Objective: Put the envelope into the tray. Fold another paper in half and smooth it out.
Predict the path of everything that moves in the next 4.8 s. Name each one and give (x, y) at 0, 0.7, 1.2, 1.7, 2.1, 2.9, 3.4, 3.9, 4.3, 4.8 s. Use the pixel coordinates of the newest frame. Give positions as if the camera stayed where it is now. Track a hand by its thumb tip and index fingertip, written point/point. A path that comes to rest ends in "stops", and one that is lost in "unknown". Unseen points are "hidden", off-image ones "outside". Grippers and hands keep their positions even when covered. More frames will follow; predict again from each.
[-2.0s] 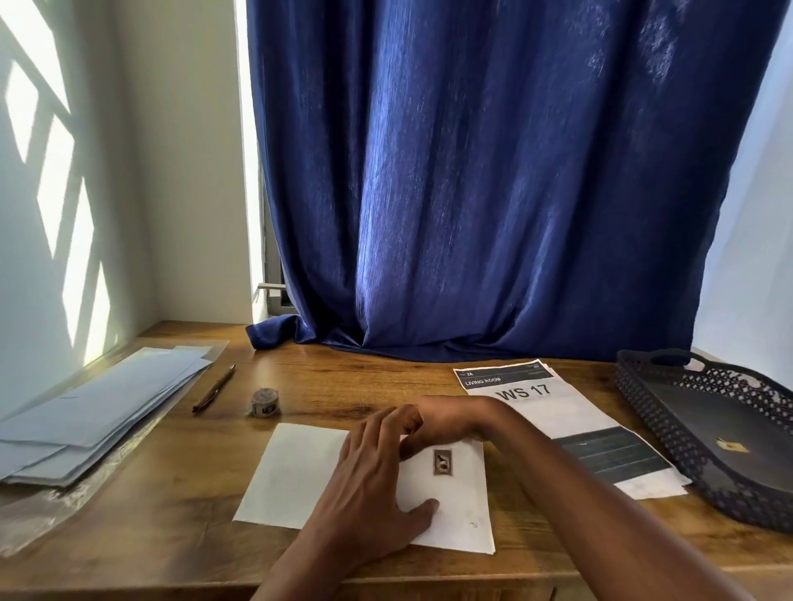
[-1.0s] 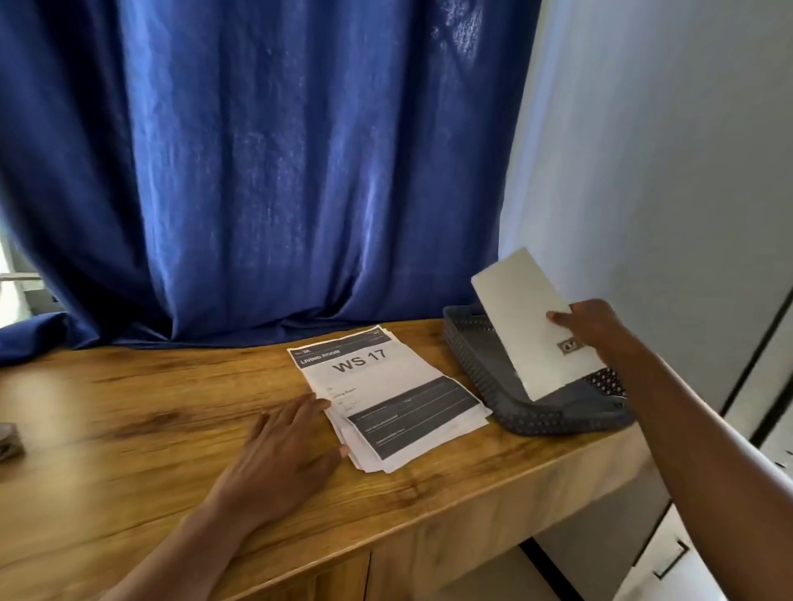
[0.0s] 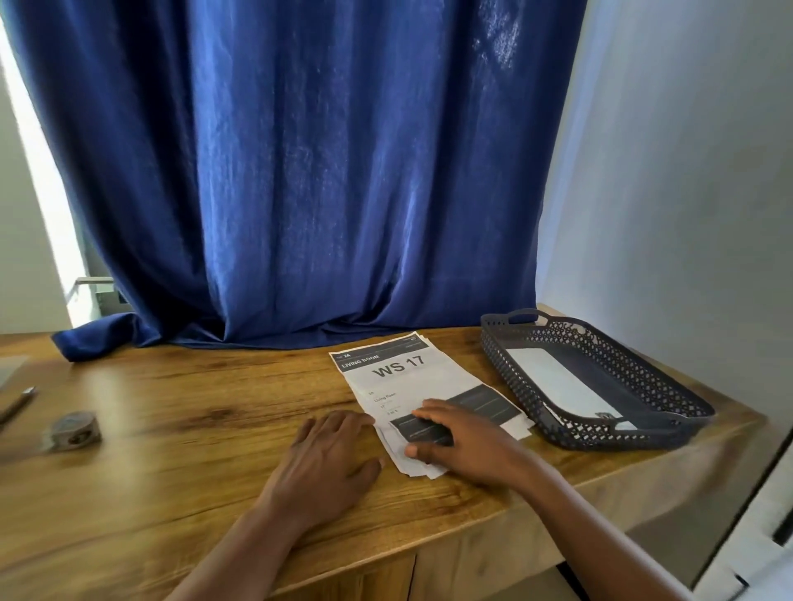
WS 17 printed sheet: (421, 394) (403, 382) (300, 488) (196, 511) (209, 504) (211, 507) (218, 507) (218, 505) (206, 505) (206, 508)
left hand: (381, 454)/(375, 409) (365, 410)/(367, 406) (239, 478)/(215, 432) (111, 487)/(43, 401) (216, 511)/(207, 449) (218, 515)/(208, 456) (216, 515)/(206, 455) (217, 515)/(204, 455) (219, 515)/(206, 455) (226, 510)/(223, 451)
right hand: (405, 449)/(411, 408) (390, 393)/(394, 378) (225, 388)/(213, 414) (236, 526)/(236, 495) (208, 542)/(207, 478) (246, 454)/(264, 412) (311, 422)/(333, 399) (301, 423)/(330, 402) (268, 417)/(289, 426) (262, 395)/(239, 420)

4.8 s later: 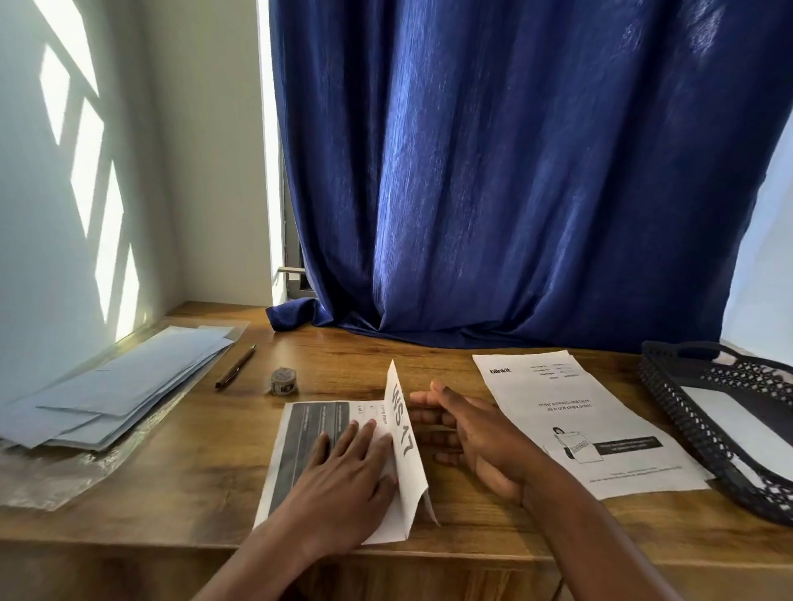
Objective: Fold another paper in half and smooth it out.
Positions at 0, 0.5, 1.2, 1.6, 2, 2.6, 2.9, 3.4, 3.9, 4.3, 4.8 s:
WS 17 printed sheet: (378, 465) (416, 463) (405, 469) (397, 475) (400, 467) (415, 475) (412, 503) (413, 474) (410, 477) (408, 484) (400, 492)
left hand: (393, 472)/(389, 422) (404, 392)/(407, 389) (358, 462)/(359, 411) (338, 431)/(339, 393) (376, 488)/(373, 446) (384, 581)/(391, 455) (357, 576)/(384, 516) (368, 456)/(350, 387) (402, 504)/(407, 431) (368, 502)/(363, 436) (365, 504)/(359, 438)
right hand: (432, 380)/(408, 398) (488, 358)/(458, 364) (436, 405)/(432, 397) (389, 402)/(380, 397) (408, 451)/(401, 440) outside/(410, 469) (482, 578)/(439, 521) (462, 462)/(481, 400) (412, 492)/(407, 437) (419, 538)/(440, 448) (395, 589)/(404, 465)

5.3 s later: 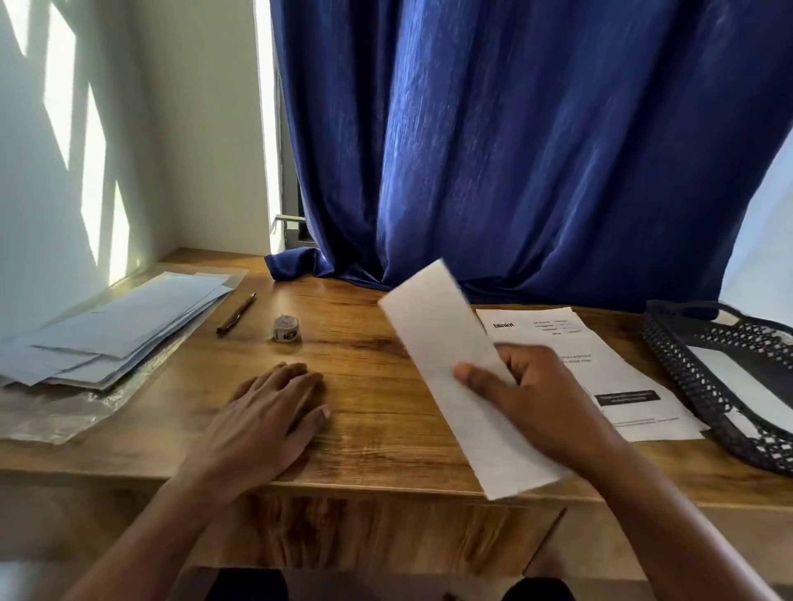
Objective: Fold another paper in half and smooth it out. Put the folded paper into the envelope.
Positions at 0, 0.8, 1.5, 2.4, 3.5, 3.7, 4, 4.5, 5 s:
WS 17 printed sheet: (468, 382) (396, 392) (397, 394) (412, 400) (477, 414) (470, 402) (485, 441) (479, 403) (498, 448)
white envelope: (134, 315) (134, 315) (156, 303) (301, 311) (381, 373) (368, 366) (372, 384) (396, 287) (402, 341)
left hand: (328, 409)/(323, 370) (241, 314)/(245, 304) (170, 320)/(147, 319) (230, 275)/(219, 304) (417, 366)/(420, 367) (406, 355)/(404, 356) (432, 363)/(433, 348) (411, 247)/(394, 237) (367, 392)/(363, 387)
right hand: (458, 362)/(456, 376) (389, 354)/(391, 365) (389, 354)/(392, 366) (420, 344)/(396, 346) (469, 345)/(454, 362) (467, 350)/(451, 354) (454, 376)/(442, 383) (515, 342)/(459, 353) (475, 367)/(456, 374)

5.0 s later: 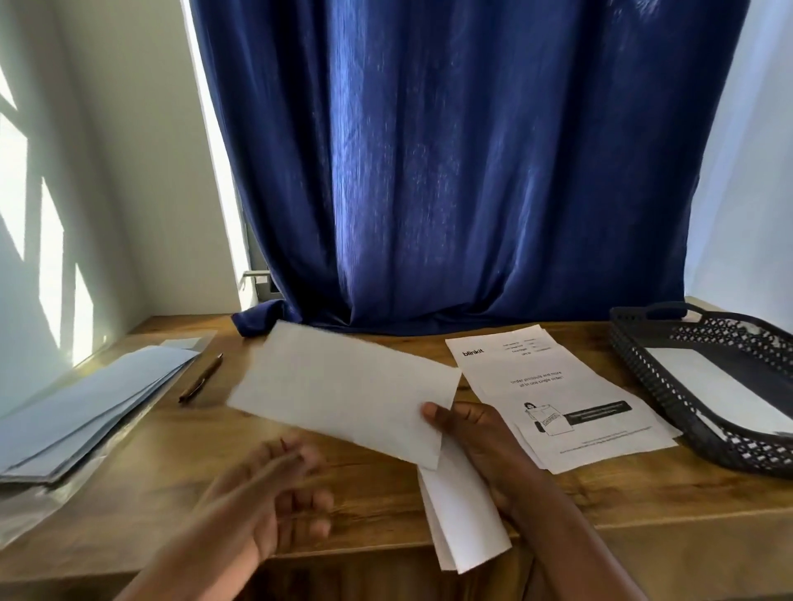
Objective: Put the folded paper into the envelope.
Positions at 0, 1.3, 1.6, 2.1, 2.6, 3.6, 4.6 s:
WS 17 printed sheet: (456, 489) (443, 475) (462, 448) (502, 458) (503, 446) (451, 429) (427, 404)
white envelope: (347, 392) (298, 455) (285, 454) stops
left hand: (313, 450)/(318, 442) (409, 507)/(399, 380) (398, 488)/(382, 370) (402, 488)/(382, 371) (403, 488)/(388, 376) (401, 488)/(387, 372) (404, 482)/(382, 373)
right hand: (423, 408)/(411, 416) (409, 417)/(405, 420) (435, 396)/(445, 348) (459, 405)/(458, 391) (436, 415)/(433, 418) (380, 415)/(395, 383) (434, 388)/(442, 383)

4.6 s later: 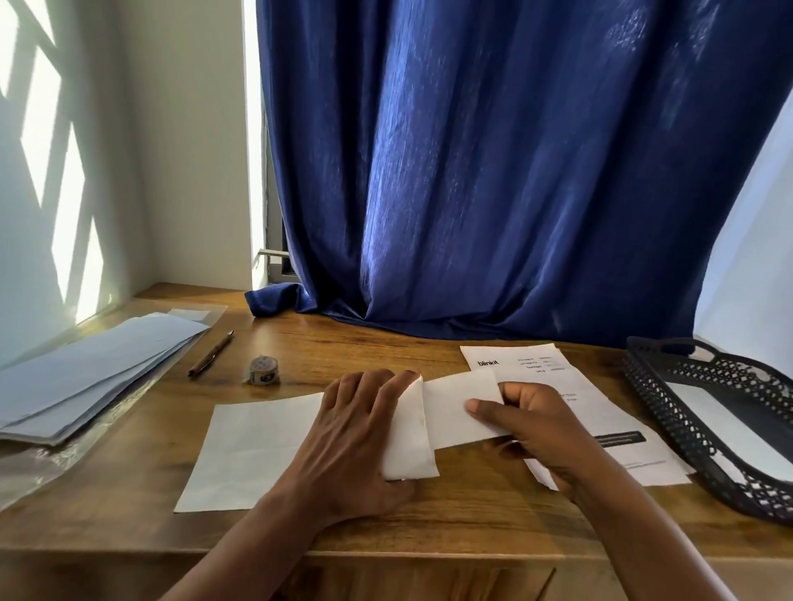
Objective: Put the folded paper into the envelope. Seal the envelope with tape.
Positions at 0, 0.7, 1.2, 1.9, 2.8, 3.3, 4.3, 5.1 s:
white envelope: (310, 446) (305, 448) (309, 450) (323, 469) (329, 473) (339, 470) (352, 469) (352, 469)
small tape roll: (263, 371) (263, 371) (263, 371) (263, 371) (263, 371) (266, 367) (418, 435) (412, 428)
left hand: (426, 489)/(414, 374) (423, 490)/(414, 375) (430, 497)/(414, 372) (364, 438)/(358, 373) (283, 376)/(240, 340) (289, 366)/(259, 353) (417, 455)/(423, 399) (420, 450)/(418, 399)
right hand: (466, 397)/(472, 392) (411, 410)/(412, 426) (417, 407)/(408, 421) (367, 487)/(363, 432) (394, 474)/(399, 420) (394, 473)/(403, 418) (443, 445)/(443, 422) (454, 438)/(447, 434)

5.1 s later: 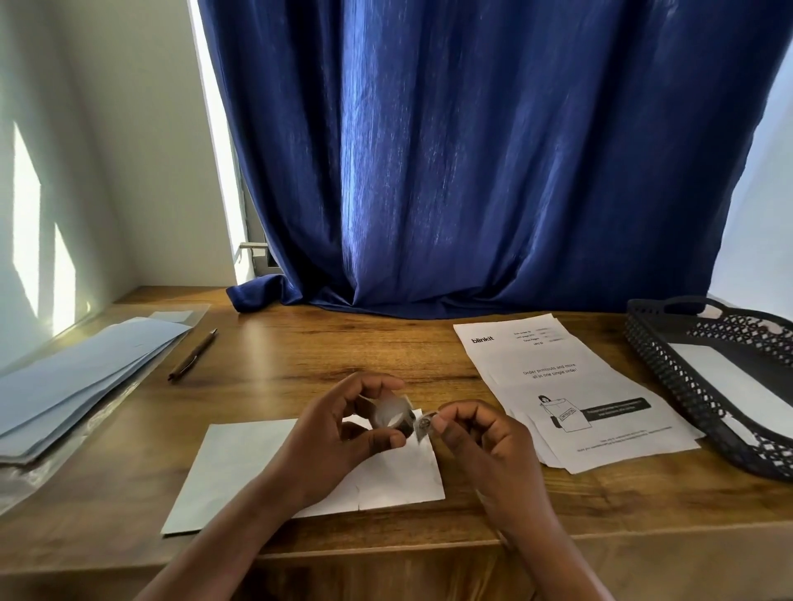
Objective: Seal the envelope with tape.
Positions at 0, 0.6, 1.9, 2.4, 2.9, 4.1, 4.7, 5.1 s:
white envelope: (310, 471) (310, 471) (278, 473) (284, 471) (287, 470) (288, 473) (281, 476) (290, 476)
small tape roll: (393, 415) (311, 363) (296, 372) stops
stamp-patterned piece of tape: (424, 426) (436, 416) (399, 427) stops
left hand: (404, 437)/(399, 384) (328, 374)/(314, 336) (398, 463)/(396, 410) (398, 463)/(407, 413) (397, 466)/(404, 419) (399, 468)/(397, 432) (399, 467)/(369, 379) (400, 464)/(347, 366)
right hand: (438, 423)/(431, 419) (438, 418)/(439, 415) (393, 421)/(403, 417) (391, 423)/(399, 416) (393, 415)/(404, 403) (393, 431)/(404, 409) (399, 387)/(384, 376) (345, 402)/(351, 395)

